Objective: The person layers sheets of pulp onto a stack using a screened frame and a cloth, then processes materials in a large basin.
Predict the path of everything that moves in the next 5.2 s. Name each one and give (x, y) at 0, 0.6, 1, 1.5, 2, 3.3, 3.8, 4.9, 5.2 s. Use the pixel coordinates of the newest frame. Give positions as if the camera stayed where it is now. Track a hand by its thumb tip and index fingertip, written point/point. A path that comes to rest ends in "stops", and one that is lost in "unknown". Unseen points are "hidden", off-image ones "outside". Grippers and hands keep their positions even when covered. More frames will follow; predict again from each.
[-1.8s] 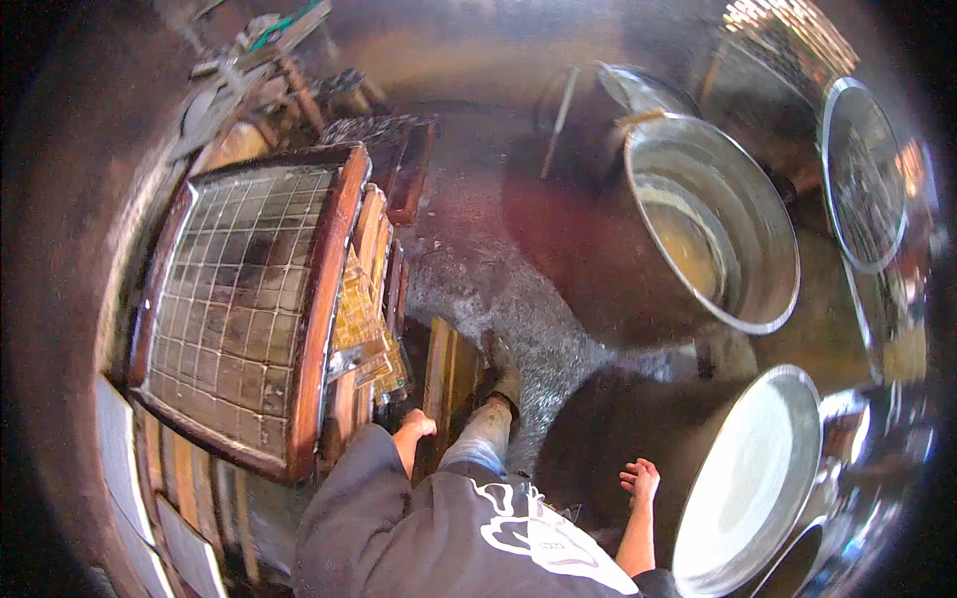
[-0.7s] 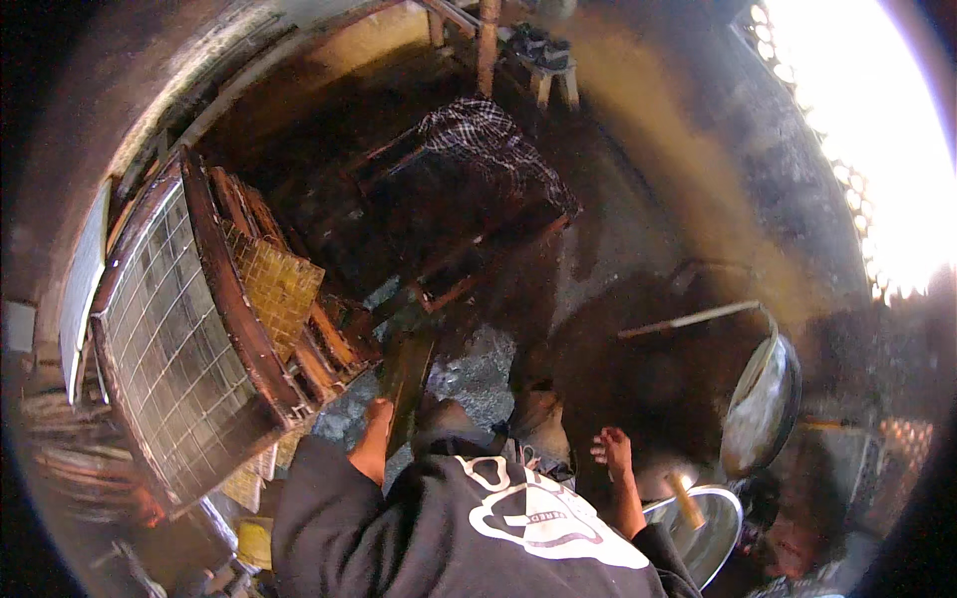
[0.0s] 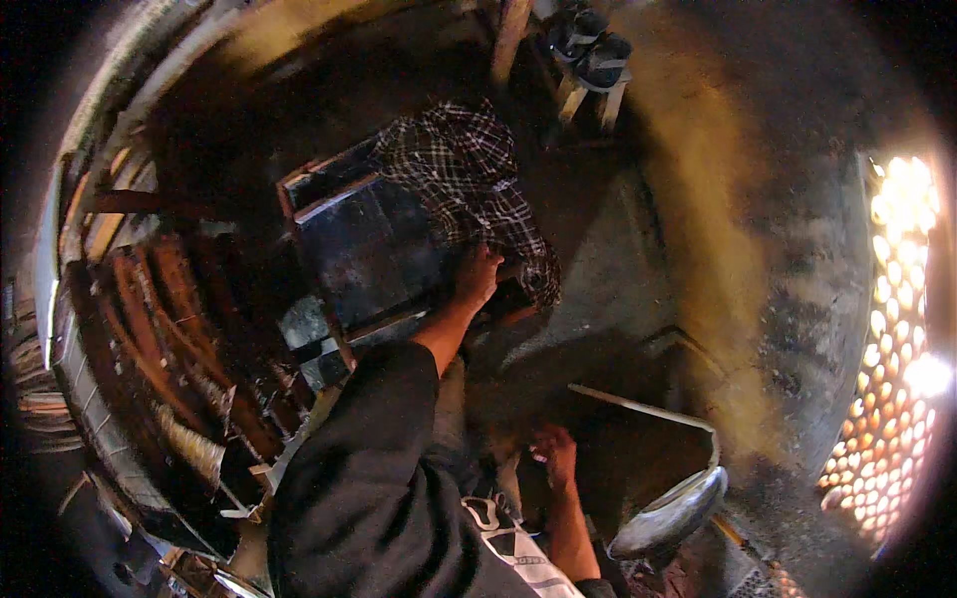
loose dark plaid cloth: (471, 182) (465, 205) (446, 224) (457, 224) (432, 231) (800, 215) (289, 540) (128, 445) (128, 445)
black pressing lid with battens: (374, 254) (374, 254) (374, 254) (374, 254) (374, 254) (374, 254) (374, 254) (419, 276) (438, 275)
left hand: (492, 274)/(497, 263) (448, 344)/(446, 337) (419, 332)/(416, 335) (433, 302)/(439, 321) (436, 316)/(445, 335) unknown
right hand: (549, 431)/(546, 426) (525, 336)/(521, 333) (502, 302)/(493, 304) (505, 284)/(513, 290) (501, 301)/(515, 288) (626, 246)/(651, 191) unknown

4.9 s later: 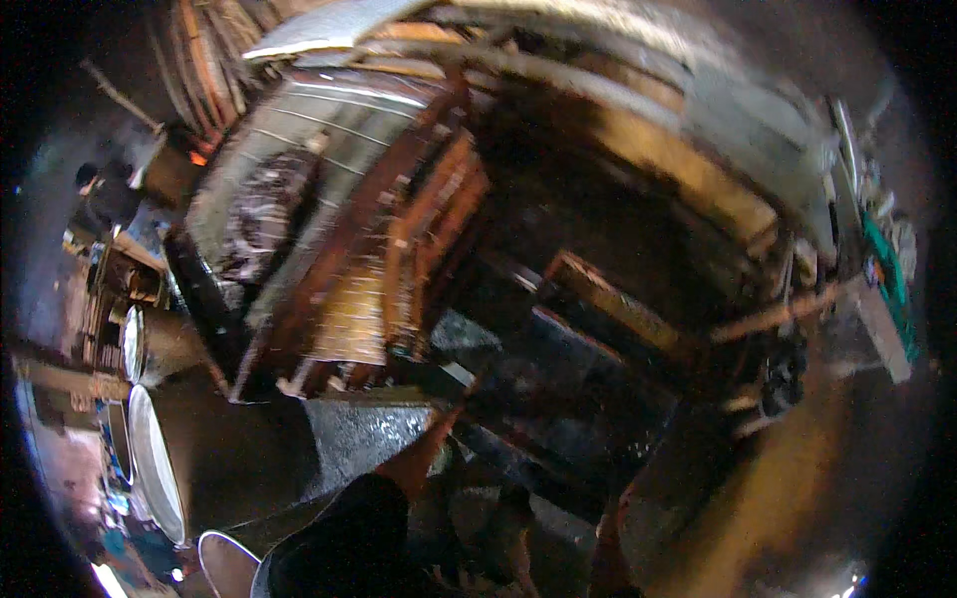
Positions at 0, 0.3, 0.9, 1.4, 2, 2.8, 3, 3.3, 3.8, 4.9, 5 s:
black pressing lid with battens: (561, 407) (575, 416) (579, 341) (193, 268) (196, 230) hidden hidden hidden hidden (66, 444) (66, 444)
yellow woven bamboo mat: (621, 311) (621, 311) (621, 311) (621, 311) (621, 311) (621, 311) (621, 311) (621, 311) (621, 311) (632, 257) (369, 165)
plaid mold liner cloth: hidden hidden hidden (435, 430) (435, 430) (567, 349) (533, 349) (506, 347) (639, 417) (549, 444) (549, 444)
left hand: (459, 406)/(460, 405) (479, 411)/(477, 412) (462, 320)/(436, 323) (192, 310)/(206, 323) (165, 307)/(163, 306) (534, 419)/(520, 402) (514, 423)/(508, 407) (463, 410)/(460, 408) (516, 411)/(503, 384) (279, 266)/(328, 198) (69, 261)/(78, 213)
right hand: (615, 492)/(620, 495) (622, 504)/(620, 505) (671, 449)/(668, 438) (514, 273)/(520, 266) (415, 262)/(421, 260) (602, 345)/(624, 323) (549, 364)/(569, 344) (529, 309)/(532, 301) (611, 417)/(614, 395) (724, 503)/(735, 468) (652, 470)/(704, 392)

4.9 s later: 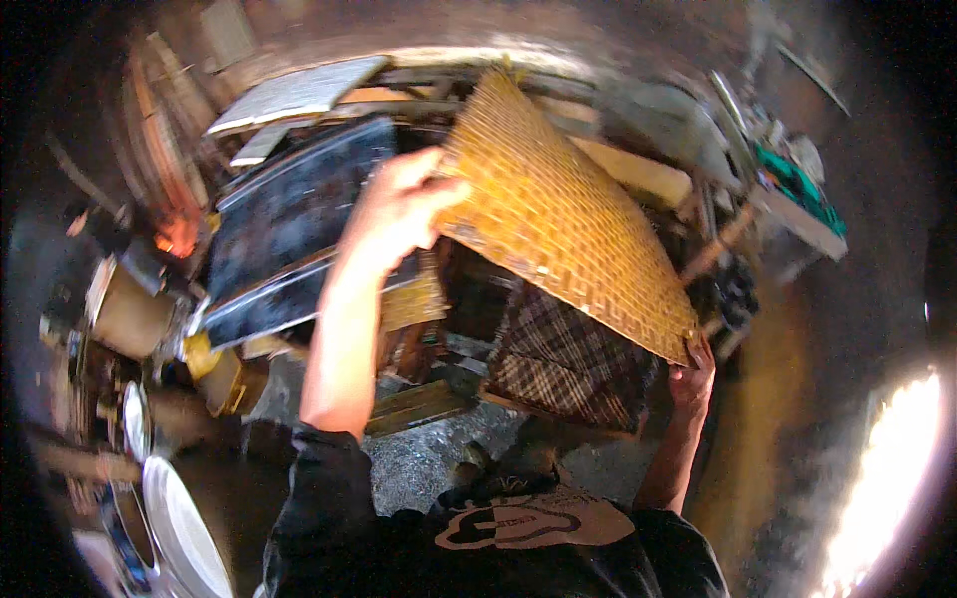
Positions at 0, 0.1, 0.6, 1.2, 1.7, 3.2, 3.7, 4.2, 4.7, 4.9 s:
yellow woven bamboo mat: (565, 217) (401, 196) (306, 237) stops
plaid mold liner cloth: (571, 356) (571, 356) (571, 356) (590, 308) (592, 294) (577, 321) (571, 355) (558, 419) (537, 448) (535, 443)
left hand: (461, 193)/(461, 178) (237, 218)/(243, 188) (221, 415)/(217, 412) (490, 397)/(490, 383) (484, 359)/(475, 348) (564, 334)/(575, 322) (490, 322)/(491, 314) (462, 434)/(469, 426) (448, 444)/(450, 436) (441, 388)/(437, 381)
right hand: (687, 342)/(684, 323) (612, 283)/(619, 243) (472, 346)/(476, 329) (618, 424)/(628, 411) (662, 373)/(663, 368) (638, 364)/(635, 356) (650, 376)/(651, 364) (647, 474)/(646, 468) (623, 486)/(625, 486) (641, 435)/(643, 435)

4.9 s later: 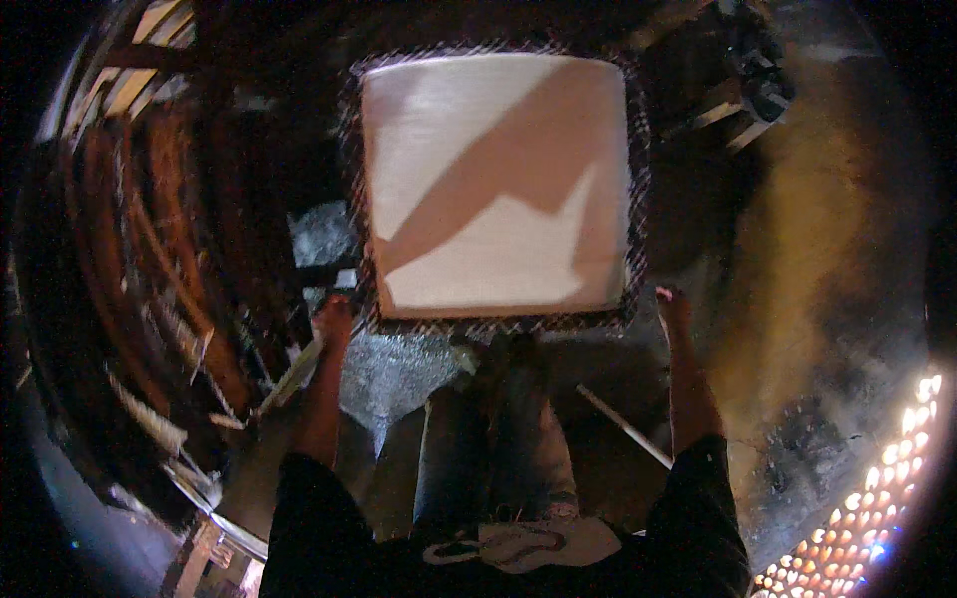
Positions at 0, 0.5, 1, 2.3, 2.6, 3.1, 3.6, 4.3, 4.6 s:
brown wooden board with battens: (292, 377) (292, 377) (292, 377) (341, 342) (346, 405) (446, 293) (497, 205) (505, 183) (502, 177)
plaid mold liner cloth: (501, 323) (517, 322) (340, 178) (463, 52) stops
left hand: (348, 301)/(342, 291) (340, 167)/(344, 180) (292, 179)/(291, 176) (335, 376)/(334, 372) (335, 430)/(335, 423) (288, 381)/(278, 356) (360, 229)/(358, 228) (420, 190)/(390, 161) (423, 165)/(394, 136)
right hand: (653, 289)/(656, 285) (663, 169)/(660, 167) (653, 212)/(652, 210) (581, 432)/(583, 427) (513, 404)/(514, 391) (618, 359)/(604, 341) (641, 258)/(636, 265) (590, 197)/(611, 168) (593, 161)/(609, 135)

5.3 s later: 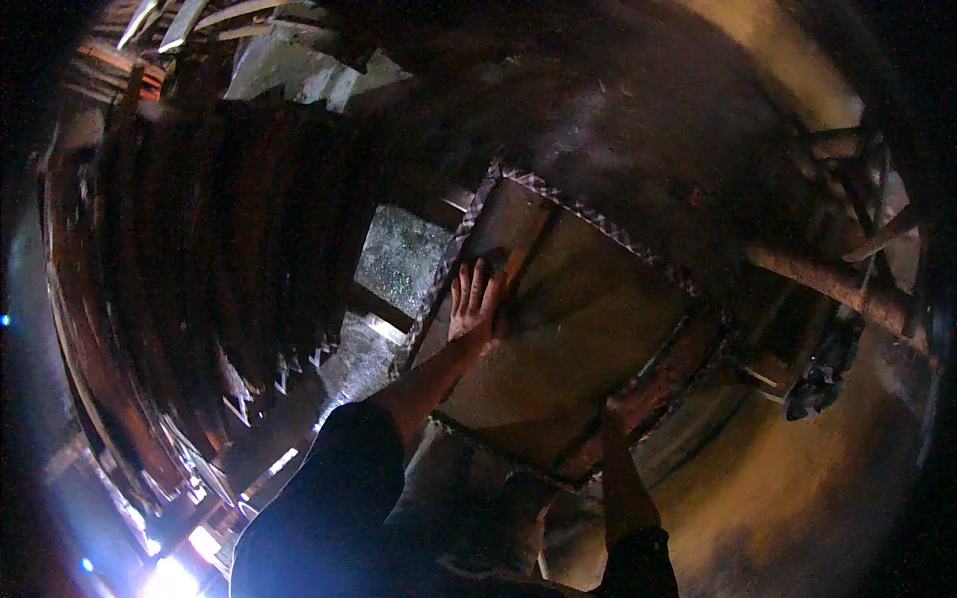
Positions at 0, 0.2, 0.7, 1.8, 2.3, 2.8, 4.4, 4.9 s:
brown wooden board with battens: (565, 332) (554, 321) (557, 313) (576, 323) (576, 323) (588, 320) hidden hidden
plaid mold liner cloth: (598, 221) (598, 221) (598, 221) (495, 231) (473, 273) (478, 279) (426, 331) (409, 347)
square wooden mold box: (565, 332) (565, 332) (565, 332) (565, 332) (565, 332) (580, 339) (543, 343) (543, 375)
left hand: (500, 310)/(496, 273) (504, 303)/(499, 267) (463, 361)/(454, 332) (407, 410)/(401, 407) (478, 418)/(472, 409) (605, 450)/(614, 415) (354, 391)/(343, 381) (486, 441)/(486, 423)
right hand: (628, 382)/(658, 369) (635, 372)/(666, 362) (603, 409)/(633, 406) (566, 121)/(581, 118) (630, 426)/(639, 408) (636, 430)/(639, 415) (534, 499)/(553, 492) (597, 485)/(611, 475)

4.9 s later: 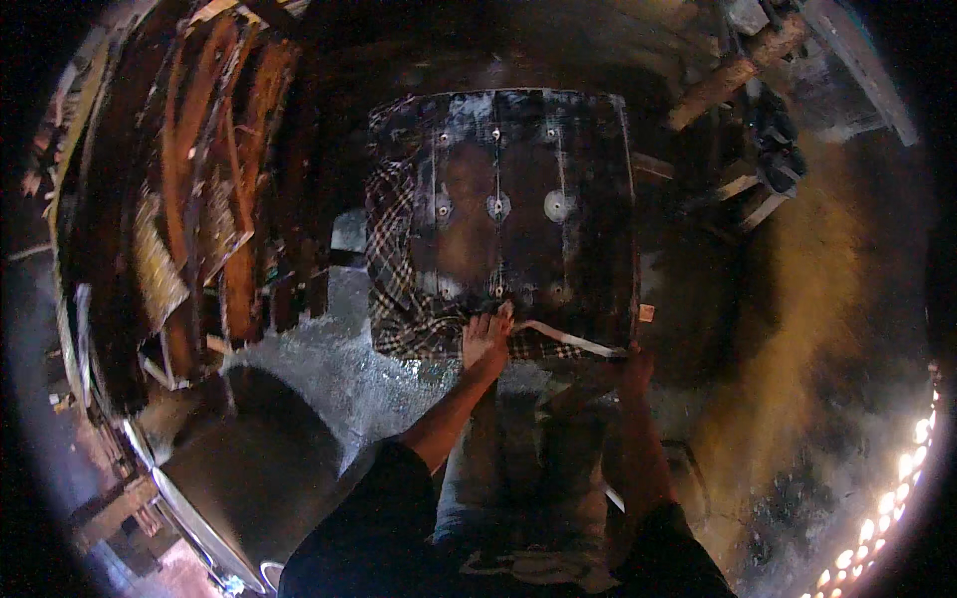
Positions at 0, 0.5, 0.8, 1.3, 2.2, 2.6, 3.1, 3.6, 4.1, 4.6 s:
plaid mold liner cloth: (396, 277) (401, 245) (403, 215) (383, 107) hidden hidden hidden (152, 579) stops
square wooden mold box: (508, 224) (512, 222) (501, 216) (510, 205) (502, 214) (508, 219) (497, 220) outside hidden (83, 183)
left hand: (495, 341)/(487, 321) (381, 325)/(368, 321) (409, 303)/(387, 289) (419, 143)/(404, 127) (395, 263)/(394, 256) (389, 212)/(398, 216) (375, 215)/(383, 219) (292, 240)/(348, 222) unknown
right hand: (627, 355)/(636, 348) (579, 371)/(588, 361) (646, 380)/(653, 375) (660, 356)/(663, 354) (654, 257)/(656, 252) (648, 247)/(647, 242) (663, 249)/(662, 245) (851, 349)/(851, 310) unknown

